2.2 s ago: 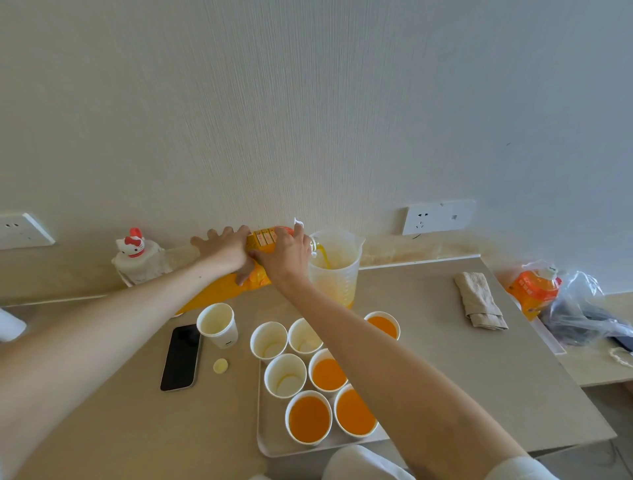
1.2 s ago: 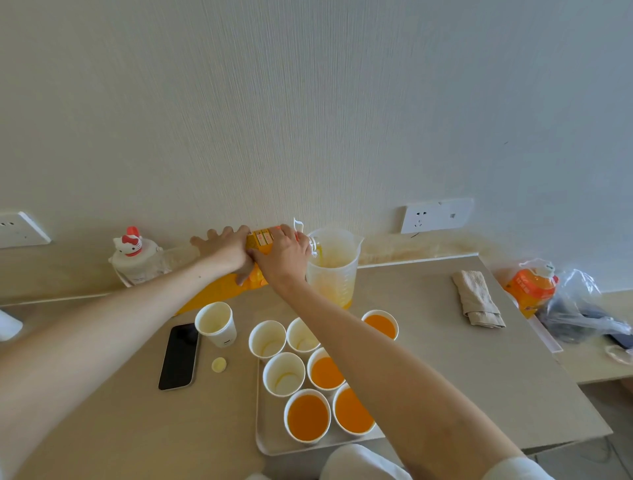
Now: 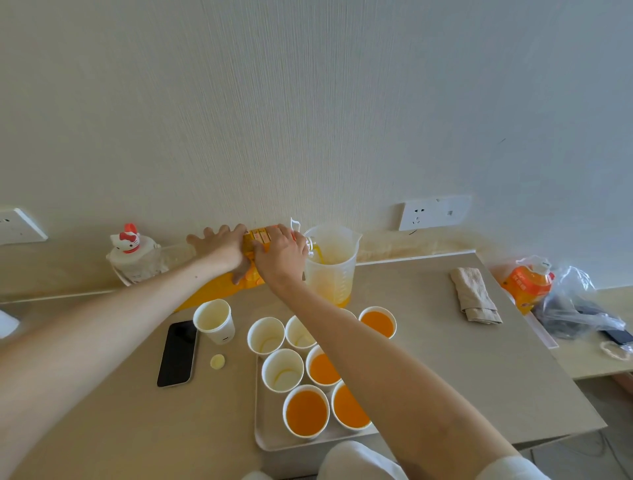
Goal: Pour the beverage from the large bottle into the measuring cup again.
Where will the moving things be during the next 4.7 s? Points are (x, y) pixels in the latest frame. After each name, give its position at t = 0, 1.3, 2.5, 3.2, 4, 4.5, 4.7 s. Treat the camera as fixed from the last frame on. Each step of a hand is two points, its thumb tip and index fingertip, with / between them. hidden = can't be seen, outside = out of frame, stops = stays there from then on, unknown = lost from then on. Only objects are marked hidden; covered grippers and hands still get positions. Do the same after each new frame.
right hand: (256, 239)/(268, 232) (272, 255)/(266, 237) (272, 252)/(268, 230) stops

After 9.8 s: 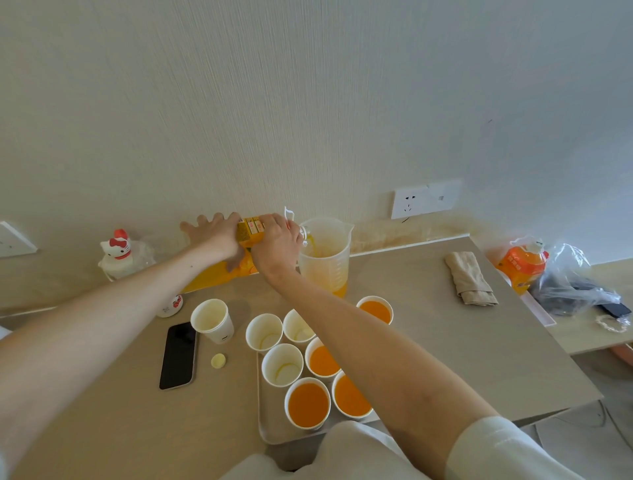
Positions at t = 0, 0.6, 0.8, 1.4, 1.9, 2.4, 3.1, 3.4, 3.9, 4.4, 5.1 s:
large orange juice bottle: (230, 248) (231, 247) (231, 247) (231, 248) (231, 247) (233, 248) (238, 244) (220, 222) (227, 237) (233, 254) (234, 253)
left hand: (231, 269)/(234, 222) (232, 269)/(236, 221) (233, 269)/(235, 224) (233, 269)/(236, 221) (231, 267)/(235, 222) (234, 268)/(238, 222) (252, 260)/(232, 212) (237, 233)/(203, 202) (242, 259)/(222, 230) (242, 275)/(226, 249) (256, 282)/(260, 286)
right hand: (265, 244)/(260, 222) (264, 243)/(261, 219) (264, 243)/(261, 219) (263, 242)/(261, 218) (266, 241)/(262, 218) (266, 239)/(263, 217) (264, 230)/(255, 203) (269, 236)/(262, 213) (260, 253)/(257, 233) (264, 264)/(260, 256) (287, 285)/(276, 289)

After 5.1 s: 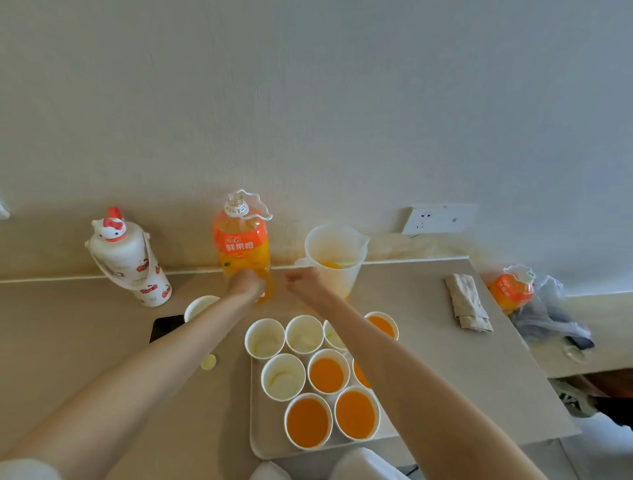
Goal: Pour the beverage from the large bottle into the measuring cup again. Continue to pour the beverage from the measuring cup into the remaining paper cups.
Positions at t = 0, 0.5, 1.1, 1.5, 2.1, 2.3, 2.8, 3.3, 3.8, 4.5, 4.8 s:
translucent plastic measuring cup: (333, 261) (333, 261) (336, 266) (351, 240) (333, 261) (320, 280) (265, 361) (253, 406) (251, 411) (255, 411) (255, 406)
left hand: (261, 284)/(264, 288) (310, 274)/(299, 266) (304, 263)/(304, 261) (323, 234)/(320, 239) (301, 231)/(293, 257) (279, 237)/(271, 273) (233, 304)/(197, 343) (244, 352)/(206, 391) (262, 357)/(228, 391) (274, 352)/(243, 378) (278, 347)/(248, 368)

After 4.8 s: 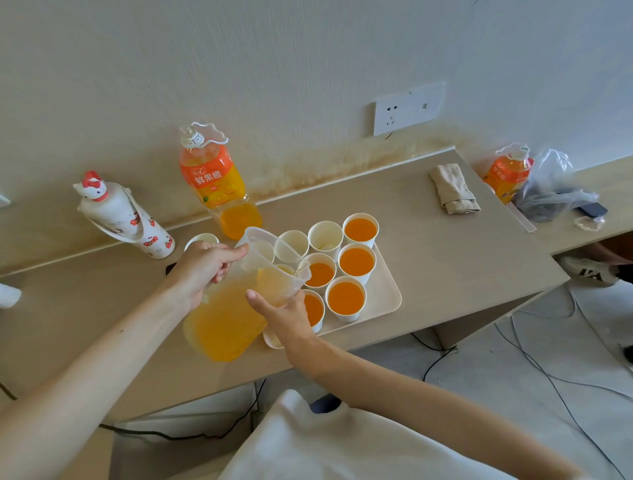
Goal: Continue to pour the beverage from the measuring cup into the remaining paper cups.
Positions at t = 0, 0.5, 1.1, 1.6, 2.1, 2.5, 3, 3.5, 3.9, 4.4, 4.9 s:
left hand: (248, 245)/(221, 262) (253, 242)/(231, 258) (254, 242)/(235, 258) (254, 242)/(235, 259) (255, 242)/(232, 258) stops

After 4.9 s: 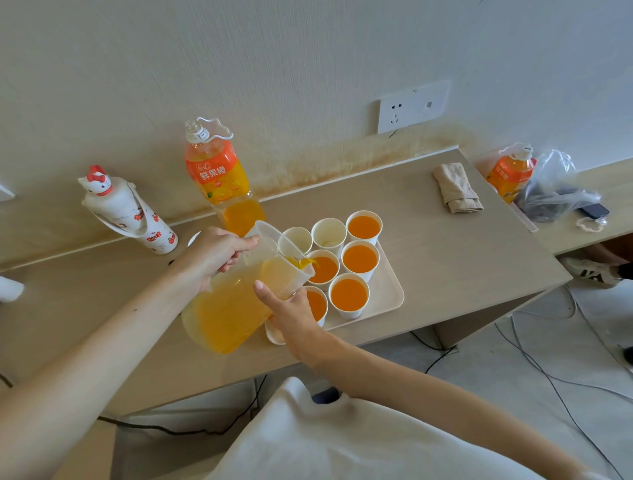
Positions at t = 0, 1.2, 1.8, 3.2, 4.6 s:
translucent plastic measuring cup: (245, 288) (244, 287) (245, 286) (256, 239) (260, 238)
left hand: (258, 236)/(235, 252) (258, 235)/(234, 251) (255, 234)/(229, 251) (269, 190)/(245, 197) (277, 188)/(257, 195)
right hand: (252, 287)/(273, 273) (253, 285)/(269, 271) (247, 284)/(276, 268) (257, 228)/(284, 229) (266, 231)/(285, 228)

